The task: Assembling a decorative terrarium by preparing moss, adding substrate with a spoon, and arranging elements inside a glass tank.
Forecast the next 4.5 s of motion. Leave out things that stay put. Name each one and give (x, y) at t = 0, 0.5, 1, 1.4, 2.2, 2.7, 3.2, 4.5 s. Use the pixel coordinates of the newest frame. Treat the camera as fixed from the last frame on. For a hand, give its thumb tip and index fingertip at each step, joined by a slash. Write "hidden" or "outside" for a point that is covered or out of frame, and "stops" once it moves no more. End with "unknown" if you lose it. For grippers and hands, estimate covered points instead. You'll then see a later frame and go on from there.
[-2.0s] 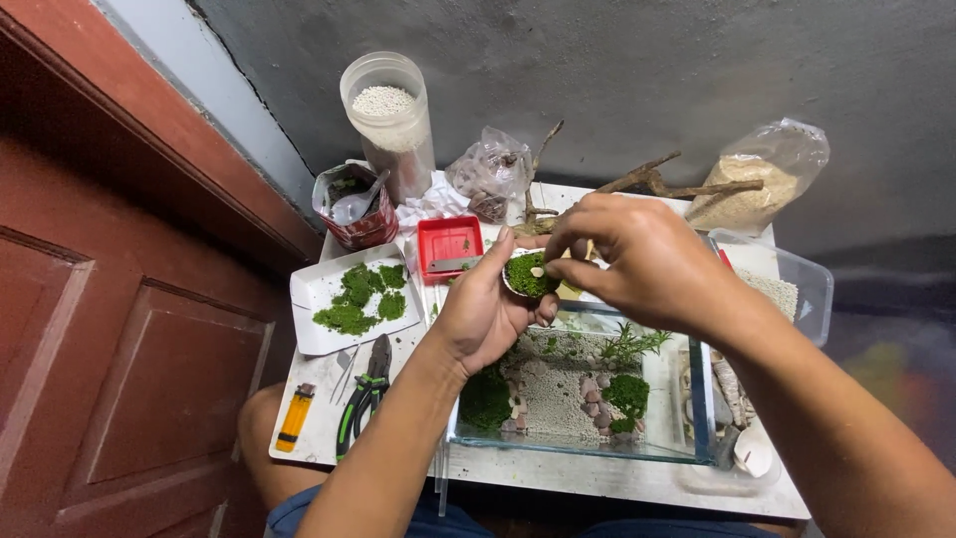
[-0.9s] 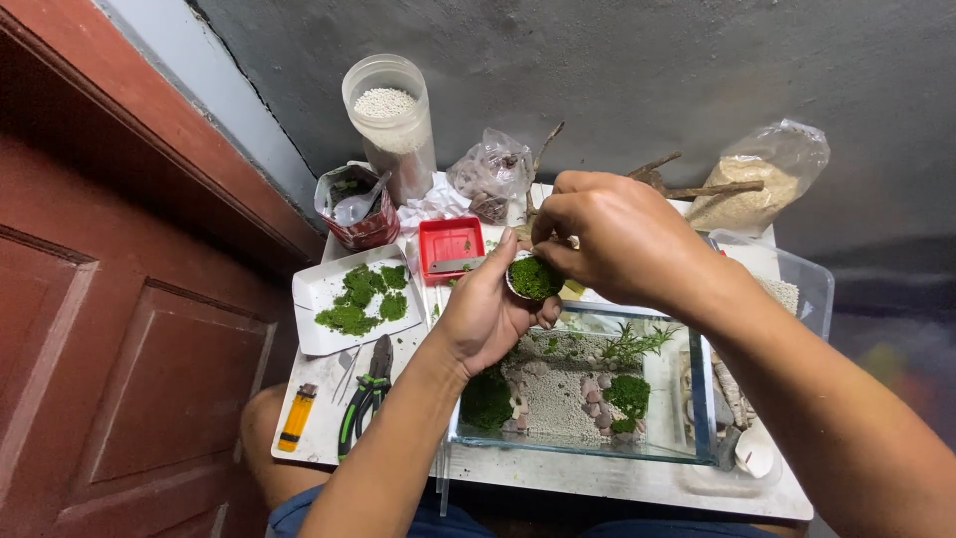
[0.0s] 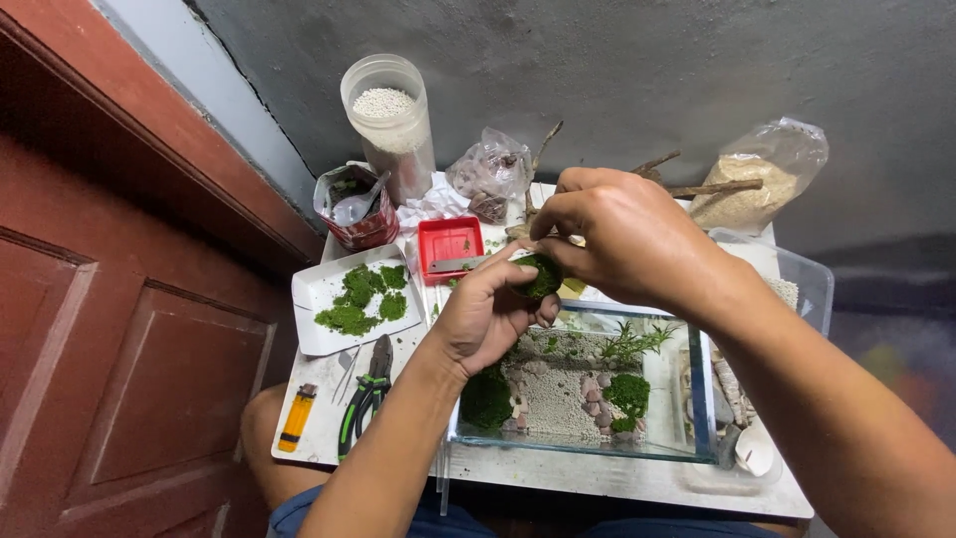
left hand: (532, 267)/(548, 243) (535, 276)/(560, 241) (537, 304)/(567, 255) (557, 292)/(570, 250) (511, 236)/(557, 242) (505, 228)/(557, 240) stops
right hand: (547, 246)/(548, 242) (575, 232)/(572, 225) (688, 257)/(684, 253) (719, 283)/(714, 273) (686, 325)/(673, 318) (682, 328)/(676, 323) (686, 329)/(677, 312) (568, 279)/(575, 277)

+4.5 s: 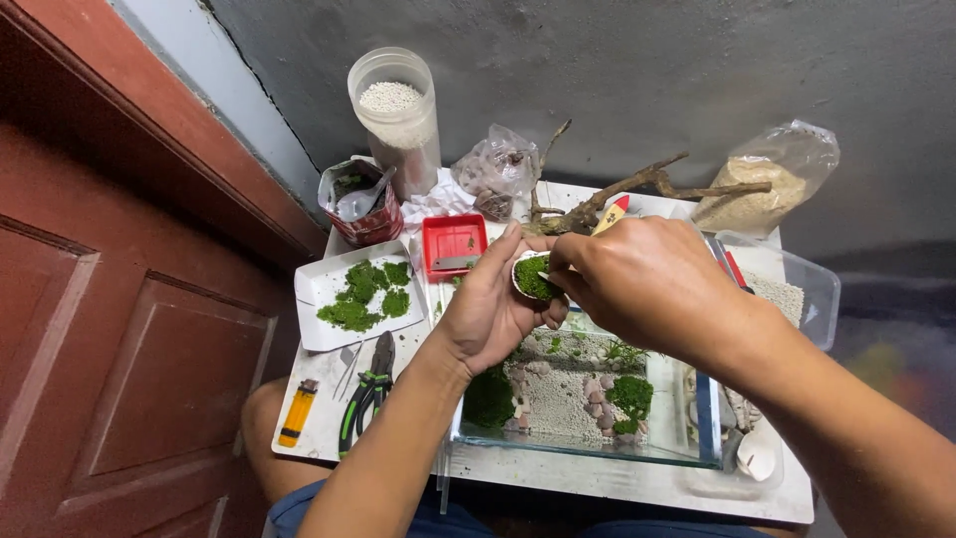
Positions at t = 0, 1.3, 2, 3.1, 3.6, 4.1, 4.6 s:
left hand: (516, 223)/(570, 240) (528, 256)/(563, 242) (520, 242)/(557, 238) (522, 246)/(570, 238) (525, 257)/(570, 241) stops
right hand: (577, 278)/(584, 276) (565, 260)/(553, 249) (553, 272)/(571, 270) (565, 272)/(561, 265) (585, 259)/(575, 250) (562, 274)/(559, 259) (576, 258)/(579, 235)

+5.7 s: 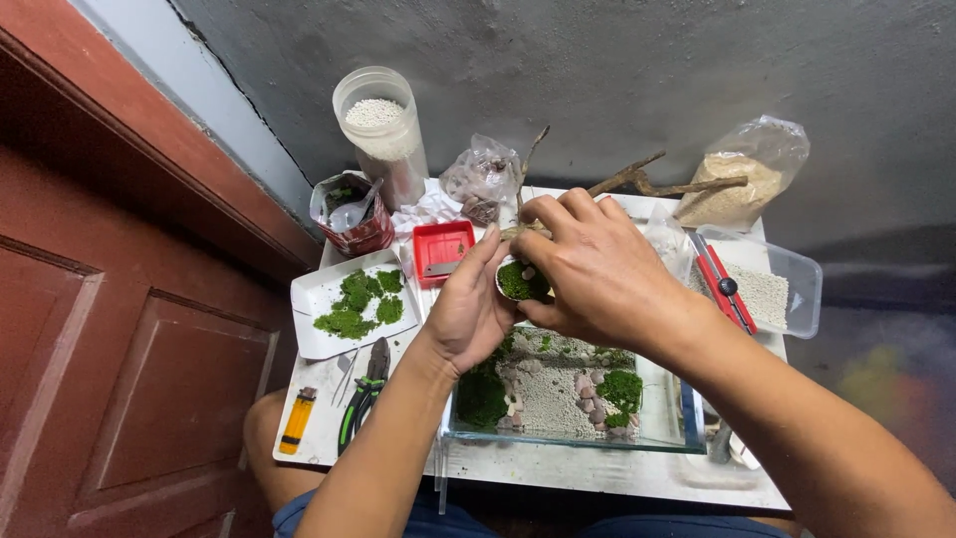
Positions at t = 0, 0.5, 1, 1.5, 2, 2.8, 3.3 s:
white shell filled with moss: (521, 281) (538, 296) (557, 384) (549, 387) (548, 395) (550, 402) (555, 403)
small white pebble: (529, 273) (544, 290) (565, 381) hidden hidden hidden (561, 400)
left hand: (493, 225)/(545, 234) (480, 224)/(548, 230) (446, 223)/(513, 208) (447, 219)/(516, 210) stops
right hand: (526, 306)/(529, 252) (540, 325)/(549, 272) (561, 412)/(569, 365) (555, 411)/(558, 368) (557, 417)/(553, 369) (558, 424)/(547, 374) (565, 419)/(565, 369)

